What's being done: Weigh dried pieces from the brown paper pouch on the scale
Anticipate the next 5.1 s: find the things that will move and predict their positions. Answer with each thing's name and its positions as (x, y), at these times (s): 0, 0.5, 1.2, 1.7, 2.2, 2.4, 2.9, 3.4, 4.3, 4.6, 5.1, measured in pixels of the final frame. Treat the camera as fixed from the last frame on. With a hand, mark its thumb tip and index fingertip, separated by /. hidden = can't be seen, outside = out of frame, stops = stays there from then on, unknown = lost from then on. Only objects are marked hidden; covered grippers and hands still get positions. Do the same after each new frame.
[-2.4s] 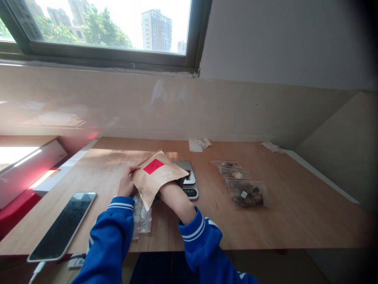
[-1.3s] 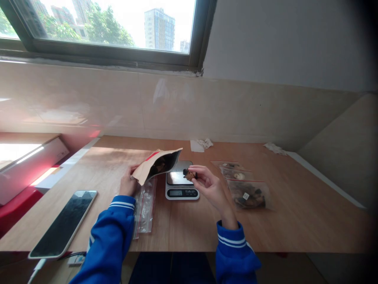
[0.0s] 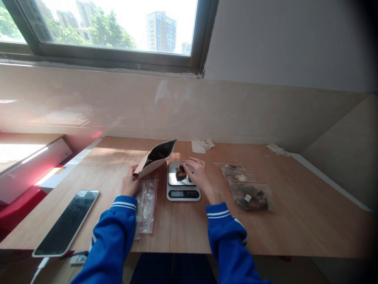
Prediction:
brown paper pouch with red label: (154, 159) (156, 161) (158, 175) (157, 174) (157, 169) (157, 168) stops
brown dried slice: hidden hidden hidden hidden hidden (165, 166) (180, 175) (181, 177) stops
small dark dried slice: hidden hidden hidden hidden hidden hidden (177, 182) (162, 187) (160, 190) (156, 208) (168, 187)
right hand: (185, 165)/(181, 166) (171, 165)/(164, 163) unknown

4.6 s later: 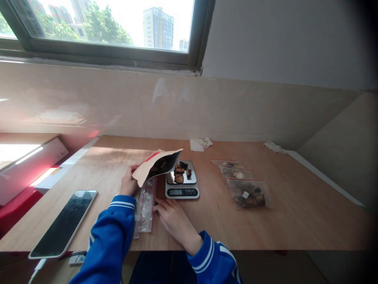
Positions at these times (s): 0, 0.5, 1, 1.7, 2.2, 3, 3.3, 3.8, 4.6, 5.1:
brown paper pouch with red label: (155, 166) (155, 164) (156, 165) (157, 174) (157, 173) (143, 148) stops
small dark dried slice: (155, 207) (167, 186) (170, 178) stops
right hand: (160, 213)/(154, 211) (172, 188)/(166, 187) (181, 173)/(174, 169) unknown

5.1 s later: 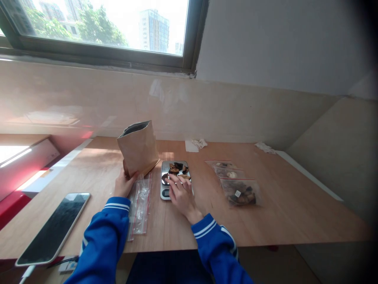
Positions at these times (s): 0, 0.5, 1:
small dark dried slice: (166, 180) (162, 184) (197, 178)
right hand: (173, 188)/(165, 179) (168, 189)/(160, 186) (204, 183)/(200, 177)

